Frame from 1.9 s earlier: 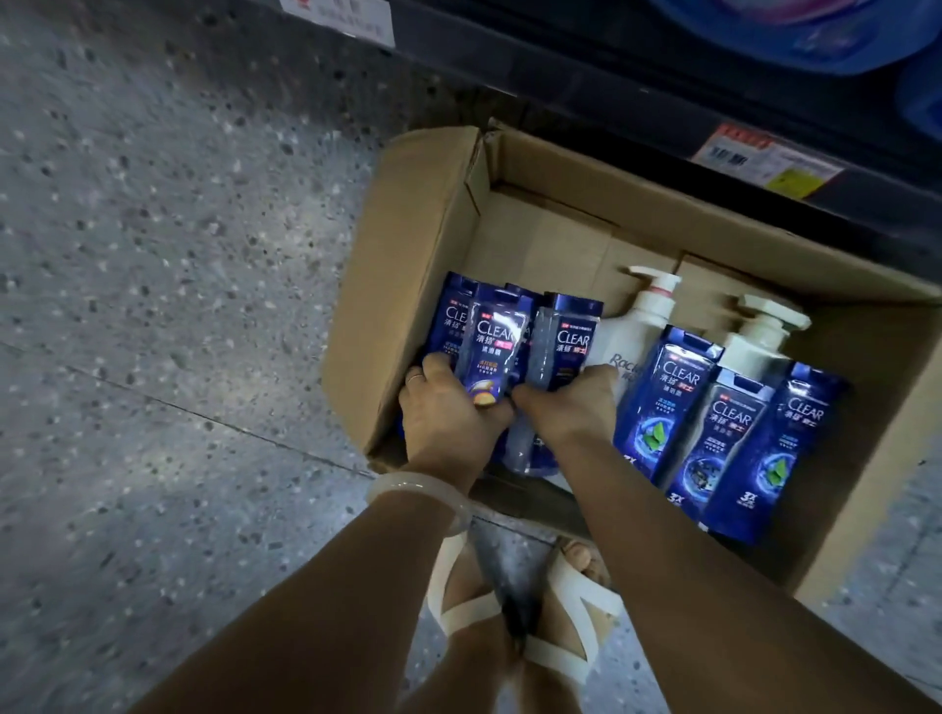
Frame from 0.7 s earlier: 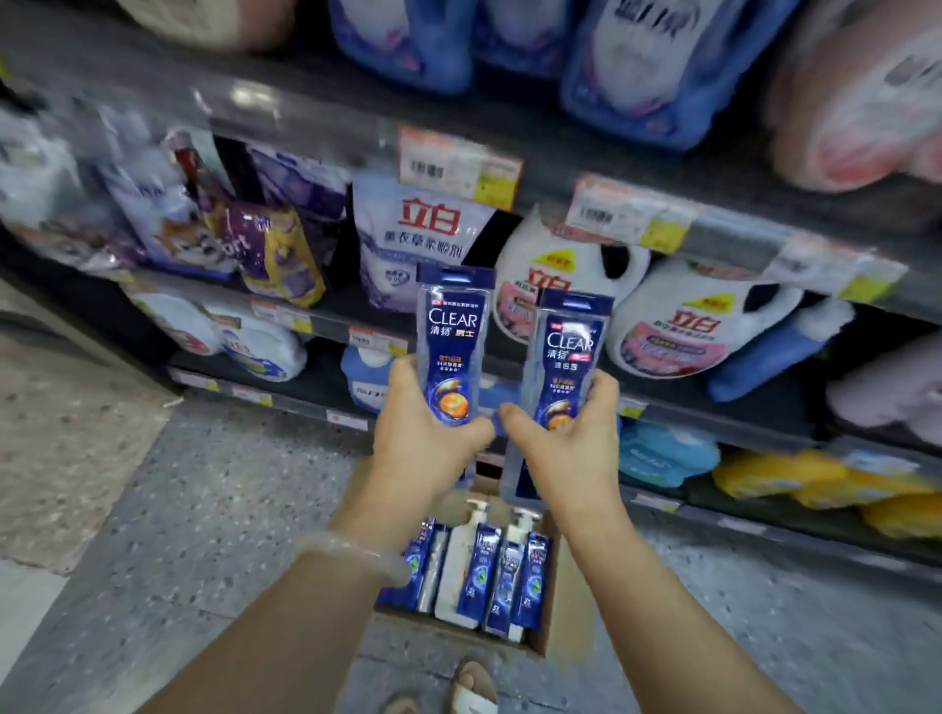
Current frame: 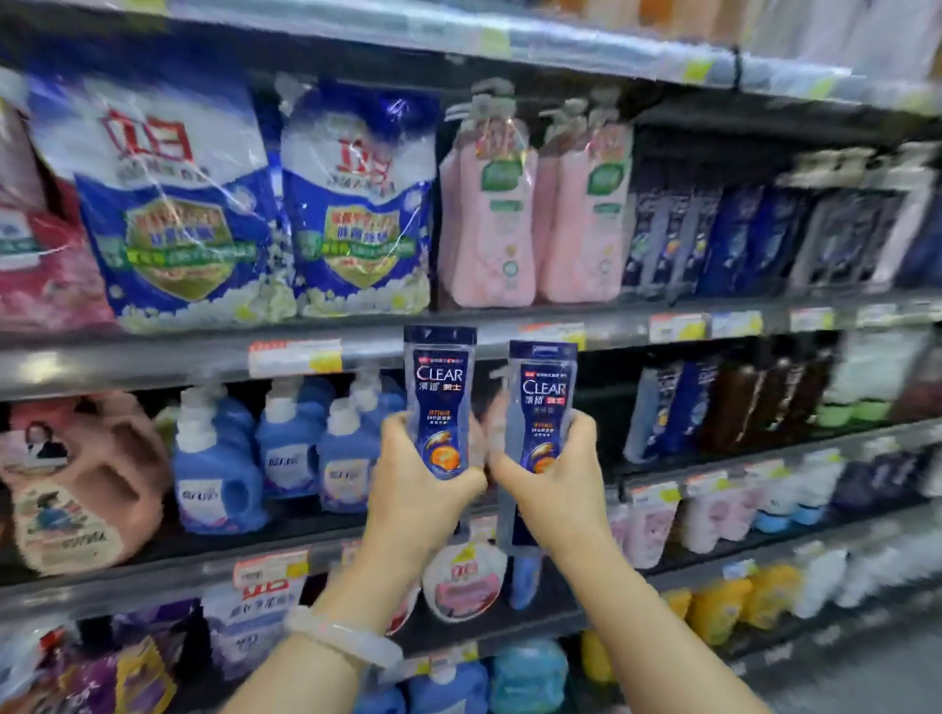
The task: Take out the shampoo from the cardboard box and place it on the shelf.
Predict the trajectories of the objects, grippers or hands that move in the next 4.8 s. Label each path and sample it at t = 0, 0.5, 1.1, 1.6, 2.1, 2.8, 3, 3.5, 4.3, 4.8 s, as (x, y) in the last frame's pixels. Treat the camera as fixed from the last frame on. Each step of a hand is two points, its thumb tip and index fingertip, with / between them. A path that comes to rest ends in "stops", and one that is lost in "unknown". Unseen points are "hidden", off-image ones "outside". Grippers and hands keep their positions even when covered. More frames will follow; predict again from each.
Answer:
CLEAR shampoo bottle with orange emblem: (440, 424) (793, 331) (784, 273) (734, 221) (720, 218) (709, 223) (706, 225) (702, 225) (683, 242) (680, 240)
CLEAR shampoo bottle with orange emblem: (537, 439) (890, 353) (865, 293) (825, 251) (748, 229) (708, 247) stops
left hand: (476, 470)/(436, 417) (806, 391)/(760, 339) (788, 319)/(754, 280) (738, 255)/(710, 223) (716, 250)/(694, 223) (703, 256)/(685, 226) (703, 255)/(681, 229) (699, 248)/(671, 223) (687, 281)/(645, 270) (684, 278)/(642, 269)
right hand: (487, 450)/(534, 414) (819, 363)/(874, 327) (814, 301)/(842, 276) (786, 255)/(811, 240) (724, 232)/(742, 213) (686, 281)/(703, 269) stops

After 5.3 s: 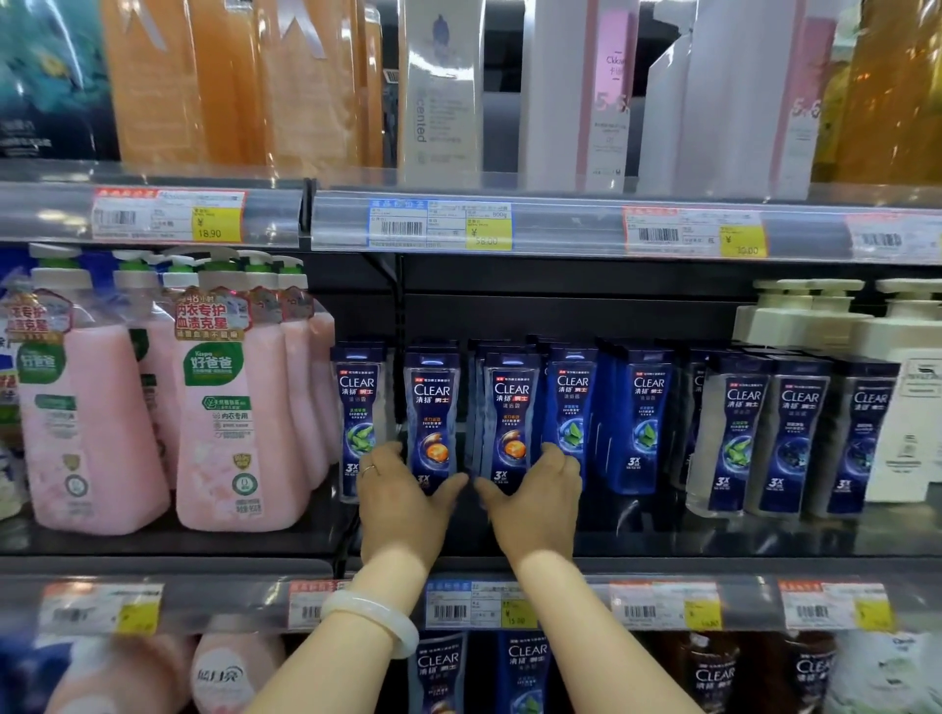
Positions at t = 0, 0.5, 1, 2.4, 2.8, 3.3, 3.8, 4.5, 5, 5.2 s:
left hand: (460, 472)/(401, 451) (266, 648)/(240, 614) outside outside outside outside outside outside outside outside
right hand: (483, 469)/(543, 434) (292, 644)/(287, 609) outside outside outside outside outside outside outside outside

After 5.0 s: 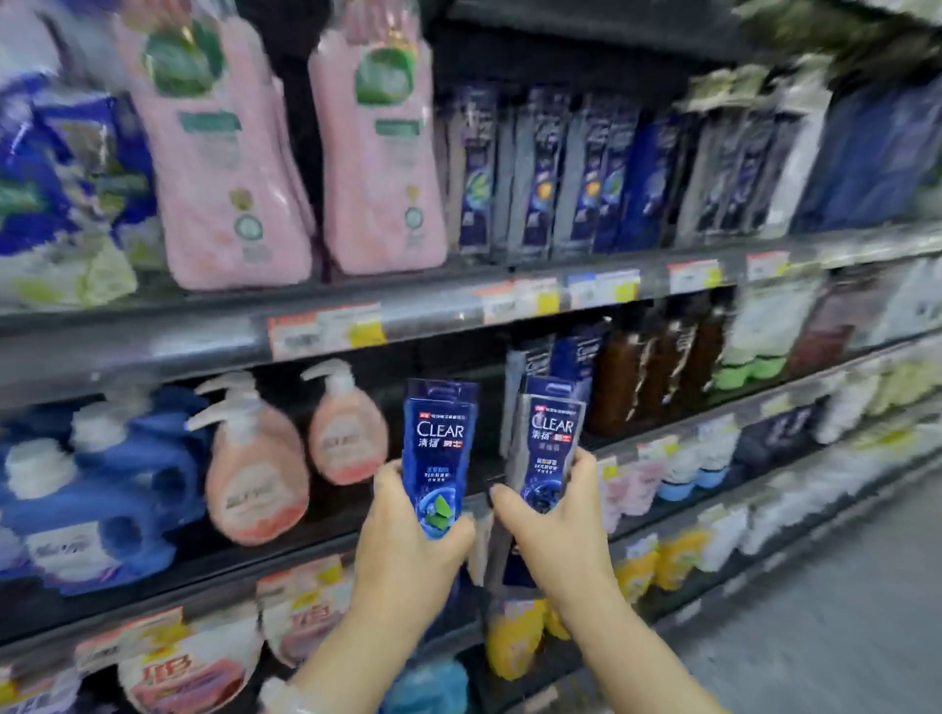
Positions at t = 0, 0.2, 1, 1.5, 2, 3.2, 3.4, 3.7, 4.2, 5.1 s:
blue CLEAR shampoo bottle with mint leaf: (437, 483) (618, 381) (720, 173) (689, 168) (672, 181) (645, 187) (640, 191) (637, 196) (640, 194) (644, 191)
dark gray CLEAR shampoo bottle: (539, 478) (727, 380) (834, 184) (814, 160) (774, 187) (798, 175) (798, 175) (798, 175) (798, 175) hidden
left hand: (468, 509)/(428, 473) (683, 399)/(637, 359) (774, 176)/(727, 154) (734, 164)/(677, 139) (717, 179)/(665, 157) (675, 196)/(647, 168) (672, 202)/(630, 184) (669, 228)/(631, 215) (670, 229)/(631, 211) (678, 254)/(649, 238)
right hand: (495, 488)/(536, 445) (704, 381)/(749, 334) (812, 179)/(843, 158) (791, 163)/(816, 140) (752, 195)/(776, 169) (695, 225)/(701, 217) (692, 233)/(714, 217) (690, 234)/(716, 217) (691, 232)/(704, 222) (695, 233)/(687, 255)

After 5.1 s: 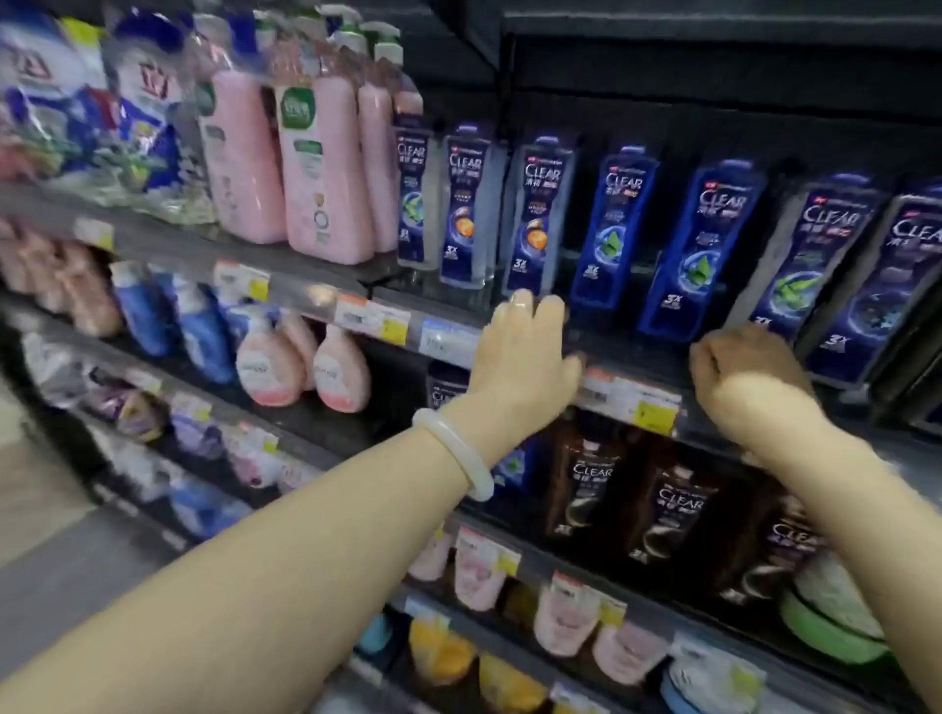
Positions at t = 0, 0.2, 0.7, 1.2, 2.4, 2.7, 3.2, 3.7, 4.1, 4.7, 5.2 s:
blue CLEAR shampoo bottle with mint leaf: hidden hidden hidden hidden (148, 643) (154, 654) (159, 656) (172, 567) (153, 487) (128, 359) (118, 425)
blue CLEAR shampoo bottle with mint leaf: hidden hidden (207, 713) (207, 713) (210, 684) (223, 710) (202, 680) (187, 576) (151, 496) (51, 384) outside
left hand: (580, 343)/(557, 306) (423, 410)/(405, 369) outside outside (124, 675)/(141, 648) (151, 678)/(150, 648) (153, 671)/(148, 652) (174, 581)/(171, 566) (147, 502)/(157, 477) (100, 378)/(113, 346) (54, 486)/(86, 382)
right hand: (698, 336)/(710, 369) (537, 350)/(557, 343) (23, 639)/(50, 592) (48, 552)/(64, 535) (180, 698)/(219, 685) (206, 701)/outside (188, 678)/(214, 679) (177, 583)/(201, 576) (146, 509)/(179, 494) (94, 400)/(124, 386) (81, 519)/(111, 516)

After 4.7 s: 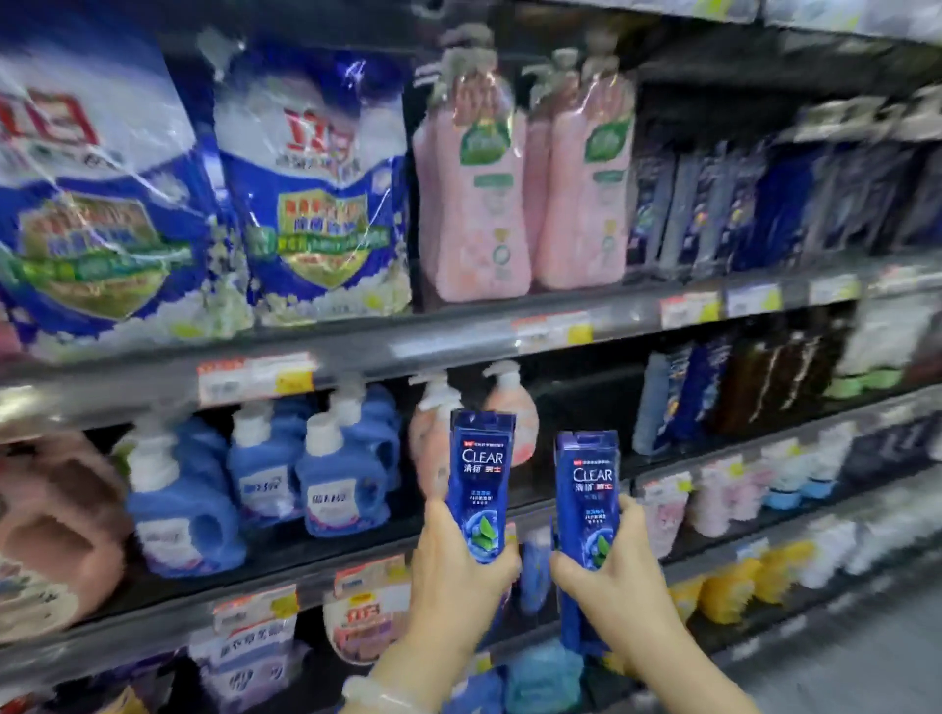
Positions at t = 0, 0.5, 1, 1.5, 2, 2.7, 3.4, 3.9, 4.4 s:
blue CLEAR shampoo bottle with mint leaf: (480, 508) (909, 399) (904, 320) (772, 241) (749, 220) (738, 224) (763, 214) (788, 222) (778, 226)
blue CLEAR shampoo bottle with mint leaf: (589, 536) outside outside (898, 195) (806, 192) (784, 199) (826, 181) stops
left hand: (511, 536)/(469, 500) outside/(911, 371) outside/(927, 295) (827, 241)/(769, 217) (794, 221)/(766, 201) (776, 231)/(751, 198) (804, 220)/(779, 192) (831, 229)/(782, 207) (795, 249)/(765, 243)
right hand: (552, 552)/(589, 501) outside outside (831, 221)/(859, 191) (743, 229)/(766, 196) (726, 255)/(744, 229) (793, 229)/(802, 201) (820, 248)/(810, 233) (808, 255)/(791, 236)

